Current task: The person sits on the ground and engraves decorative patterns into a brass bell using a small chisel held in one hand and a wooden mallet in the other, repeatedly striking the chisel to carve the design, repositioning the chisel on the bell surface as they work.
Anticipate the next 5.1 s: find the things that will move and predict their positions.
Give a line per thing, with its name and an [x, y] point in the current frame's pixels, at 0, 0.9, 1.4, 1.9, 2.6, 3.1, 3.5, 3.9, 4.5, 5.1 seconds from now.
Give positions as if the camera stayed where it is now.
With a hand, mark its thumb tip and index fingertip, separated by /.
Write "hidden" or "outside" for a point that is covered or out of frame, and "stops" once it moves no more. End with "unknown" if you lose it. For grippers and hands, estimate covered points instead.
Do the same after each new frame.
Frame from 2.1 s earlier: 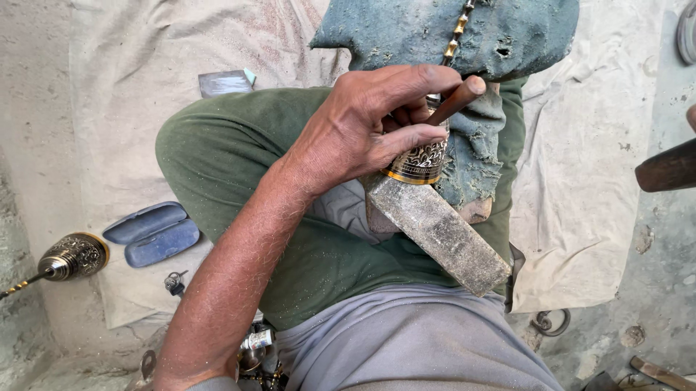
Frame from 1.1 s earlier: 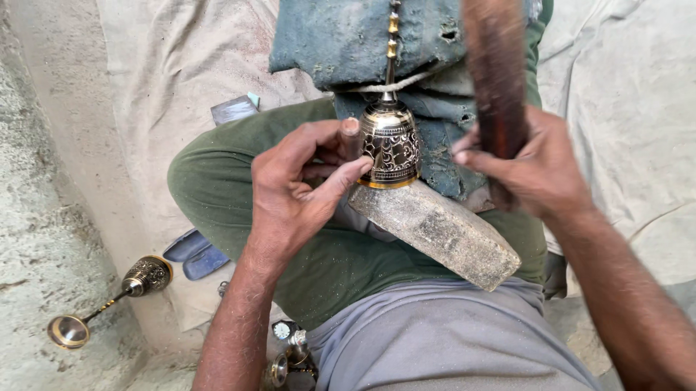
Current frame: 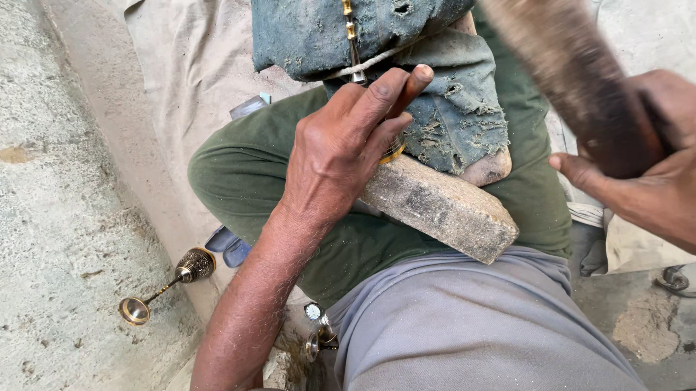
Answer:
small brown chisel: [407, 93] [427, 100] [441, 104] [444, 111] [444, 118] [442, 129] [448, 136] [452, 137] stops
dark wooden mallet stick: [571, 76] [599, 89] [658, 104] [569, 134] [568, 149] [637, 189] [633, 184] [676, 235] stops
left hand: [405, 122]/[403, 71] [413, 128]/[435, 80] [419, 131]/[440, 87] [422, 137]/[457, 92] [422, 144]/[456, 99] [424, 146]/[460, 107] [419, 147]/[461, 119] [410, 146]/[457, 111] [421, 149]/[467, 117] [426, 145]/[473, 119]
right hand: [559, 163]/[592, 126] [564, 178]/[594, 164] [575, 185]/[600, 179] [567, 201]/[597, 183] [564, 212]/[584, 204] [576, 219]/[597, 219] [573, 230]/[598, 225] [592, 228]/[605, 234] [588, 220]/[597, 232] [588, 216]/[605, 221]

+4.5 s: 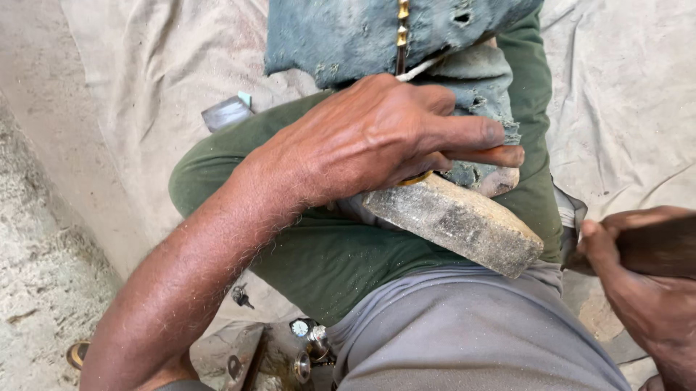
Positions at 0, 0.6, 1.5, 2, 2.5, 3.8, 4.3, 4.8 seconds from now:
small brown chisel: [482, 156] [482, 155] [484, 154] [366, 105] [355, 116] [424, 97] [431, 100] [342, 96]
dark wooden mallet stick: [656, 245] [659, 243] [662, 237] [592, 147] [504, 41] [634, 32] [584, 37] [653, 5]
left hand: [441, 162]/[498, 132] [446, 158]/[504, 134] [445, 157]/[508, 139] [391, 128]/[363, 86] [383, 129]/[352, 100] [420, 133]/[429, 68] [421, 135]/[430, 74] [376, 114]/[337, 74]
right hand: [577, 225]/[585, 237] [578, 222]/[594, 227] [582, 203]/[596, 209] [561, 188]/[575, 164] [603, 100]/[624, 63] [609, 95]/[619, 88] [617, 91]/[629, 79] [610, 89]/[618, 76]

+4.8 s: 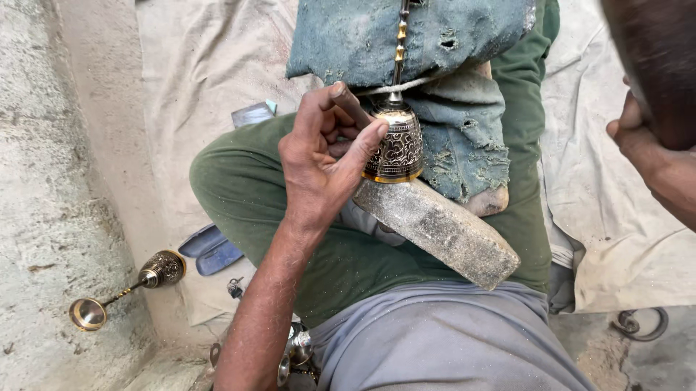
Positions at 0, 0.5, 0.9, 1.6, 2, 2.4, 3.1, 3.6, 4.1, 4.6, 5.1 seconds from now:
small brown chisel: [352, 108] [392, 101] [393, 103] [383, 98] [381, 97] [377, 96] [374, 104] [369, 100] stops
dark wooden mallet stick: [656, 65] [529, 50] [579, 37] [557, 37] [632, 30] [650, 22] [518, 47] [501, 34] [574, 26] [673, 16] [608, 21]
left hand: [381, 127]/[350, 88] [410, 127]/[385, 77] [409, 131]/[384, 85] [401, 128]/[372, 82] [401, 126]/[369, 84] [399, 124]/[363, 81] [396, 126]/[361, 80] [397, 126]/[362, 86] [391, 124]/[355, 80] stops
right hand: [614, 138]/[623, 127] [632, 101]/[641, 99] [628, 90]/[638, 89] [621, 90]/[635, 89] [610, 84]/[626, 83] [608, 83]/[626, 82] [603, 83]/[625, 83] [603, 85]/[627, 85] [608, 79]/[635, 79] [609, 85]/[640, 86] [608, 96]/[643, 98]

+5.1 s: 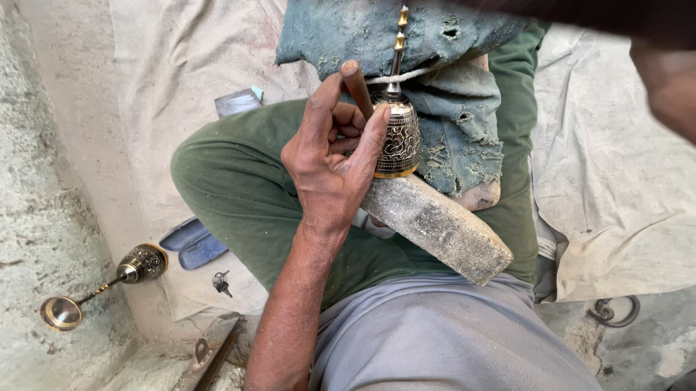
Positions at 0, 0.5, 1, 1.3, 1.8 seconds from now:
small brown chisel: [358, 90] [362, 97] [360, 101] [396, 89] [418, 90]
dark wooden mallet stick: [598, 15] [501, 36] [658, 23] [668, 57] [649, 151]
left hand: [385, 115]/[347, 74] [384, 118]/[345, 79] [386, 117]/[355, 89] [406, 117]/[387, 74] [413, 127]/[411, 73]
right hand: [595, 90]/[628, 93] [593, 99]/[629, 103] [593, 99]/[630, 102] [587, 118]/[626, 122] [586, 151]/[618, 150]

